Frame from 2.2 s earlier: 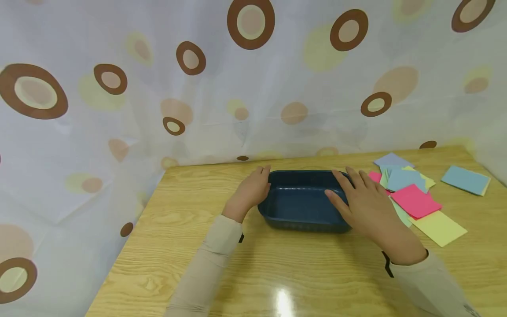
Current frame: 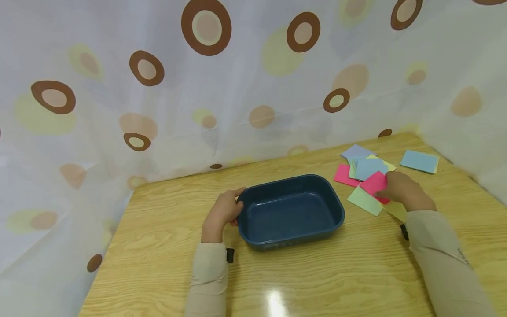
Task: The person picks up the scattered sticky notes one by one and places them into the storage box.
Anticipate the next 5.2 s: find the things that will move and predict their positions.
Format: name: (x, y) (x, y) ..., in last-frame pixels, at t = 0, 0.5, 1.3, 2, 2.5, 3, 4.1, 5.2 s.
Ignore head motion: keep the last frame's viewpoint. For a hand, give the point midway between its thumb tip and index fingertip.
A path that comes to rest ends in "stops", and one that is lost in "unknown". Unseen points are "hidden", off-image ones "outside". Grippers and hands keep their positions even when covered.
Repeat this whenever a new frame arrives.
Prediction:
pink sticky note pad: (377, 187) (379, 186) (322, 167) (264, 210) (263, 216) stops
right hand: (383, 188) (390, 175) (329, 159) (268, 197) (267, 203) (267, 206) (266, 210) (289, 166)

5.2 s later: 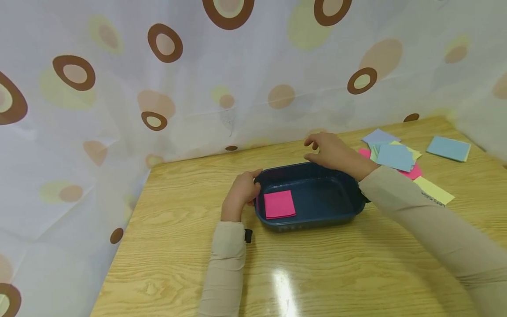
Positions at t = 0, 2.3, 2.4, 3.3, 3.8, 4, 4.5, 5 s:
blue sticky note pad: (394, 157) (394, 158) (394, 158) (388, 157) (384, 156) (378, 150) (349, 136) (319, 147)

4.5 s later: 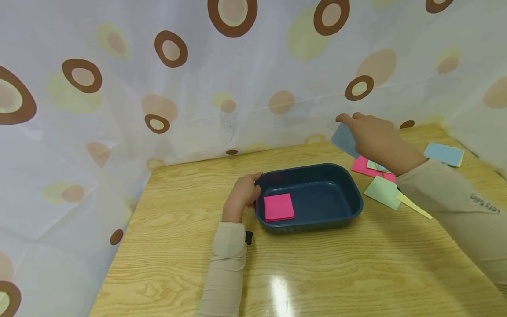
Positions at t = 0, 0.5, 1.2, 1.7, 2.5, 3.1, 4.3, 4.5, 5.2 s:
blue sticky note pad: (347, 140) (318, 150) (289, 182) (280, 197) (278, 203) stops
right hand: (351, 134) (324, 140) (296, 171) (289, 185) (289, 192) (290, 191) (288, 191) stops

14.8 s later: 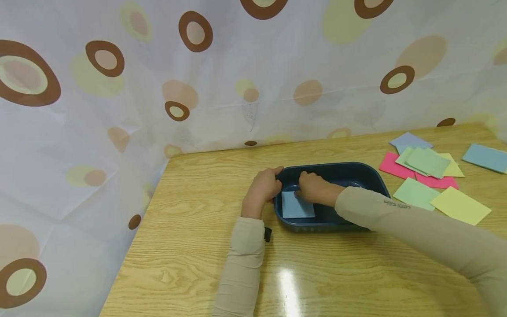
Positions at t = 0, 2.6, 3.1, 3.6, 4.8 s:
pale green sticky note: (429, 162) hidden hidden (426, 161) (401, 137)

